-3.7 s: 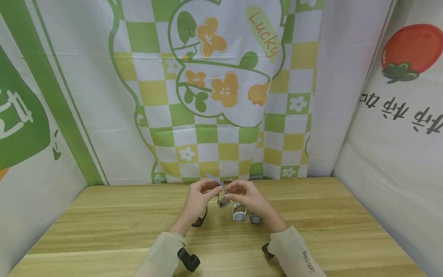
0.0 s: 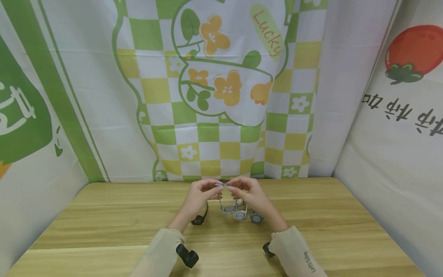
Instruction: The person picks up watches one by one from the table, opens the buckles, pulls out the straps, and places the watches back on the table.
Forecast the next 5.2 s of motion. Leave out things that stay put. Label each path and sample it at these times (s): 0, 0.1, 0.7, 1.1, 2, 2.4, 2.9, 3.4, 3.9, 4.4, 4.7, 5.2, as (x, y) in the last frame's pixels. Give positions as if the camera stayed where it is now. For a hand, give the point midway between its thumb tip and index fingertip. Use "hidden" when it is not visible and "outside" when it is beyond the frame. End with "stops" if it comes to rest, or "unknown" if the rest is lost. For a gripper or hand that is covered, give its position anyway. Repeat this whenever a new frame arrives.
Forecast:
gray-blue watch: (228, 205) (228, 205) (228, 205) (227, 207) (224, 213) stops
left hand: (217, 185) (216, 185) (213, 184) (215, 185) (215, 189) (214, 193) (213, 193) (213, 192) (213, 194) (213, 194) (217, 192) (227, 192)
right hand: (222, 186) (223, 186) (227, 183) (225, 184) (222, 191) (220, 192) (218, 193) (220, 195) (220, 195) (223, 195) (227, 194) (235, 196)

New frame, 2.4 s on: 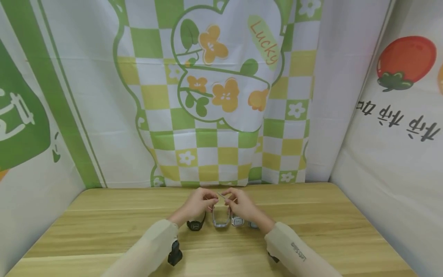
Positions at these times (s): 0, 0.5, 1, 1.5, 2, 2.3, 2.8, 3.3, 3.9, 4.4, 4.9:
left hand: (212, 198) (211, 198) (211, 197) (211, 199) (212, 199) (215, 197) (225, 197) (229, 203) stops
right hand: (218, 197) (217, 198) (218, 199) (218, 200) (221, 200) (226, 198) (233, 200) (234, 204) stops

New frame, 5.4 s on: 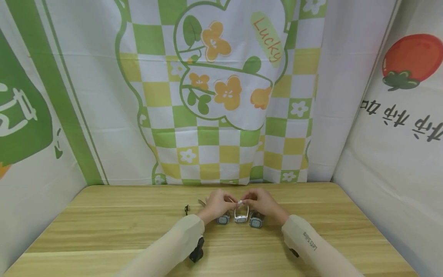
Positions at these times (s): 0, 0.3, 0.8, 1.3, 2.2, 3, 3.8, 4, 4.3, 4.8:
white watch: (241, 212) (242, 211) (243, 208) (243, 206) stops
right hand: (236, 200) (236, 198) (237, 194) (238, 193) (239, 191) (240, 192) (242, 189) (242, 190) stops

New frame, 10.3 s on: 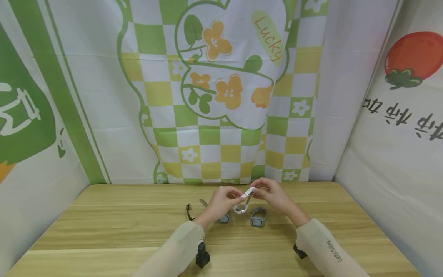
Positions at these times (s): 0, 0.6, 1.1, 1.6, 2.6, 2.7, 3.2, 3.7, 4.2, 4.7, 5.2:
right hand: (245, 187) (243, 189) (244, 187) (245, 184) (247, 181) stops

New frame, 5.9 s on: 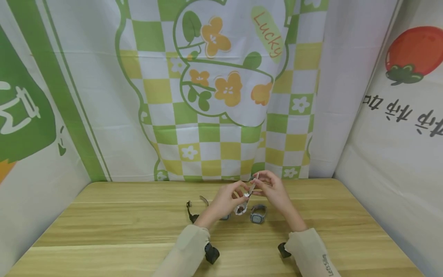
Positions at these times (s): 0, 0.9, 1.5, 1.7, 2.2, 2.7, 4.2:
left hand: (243, 193) (242, 193) (242, 195) (242, 194) (242, 192) (241, 190) (237, 183)

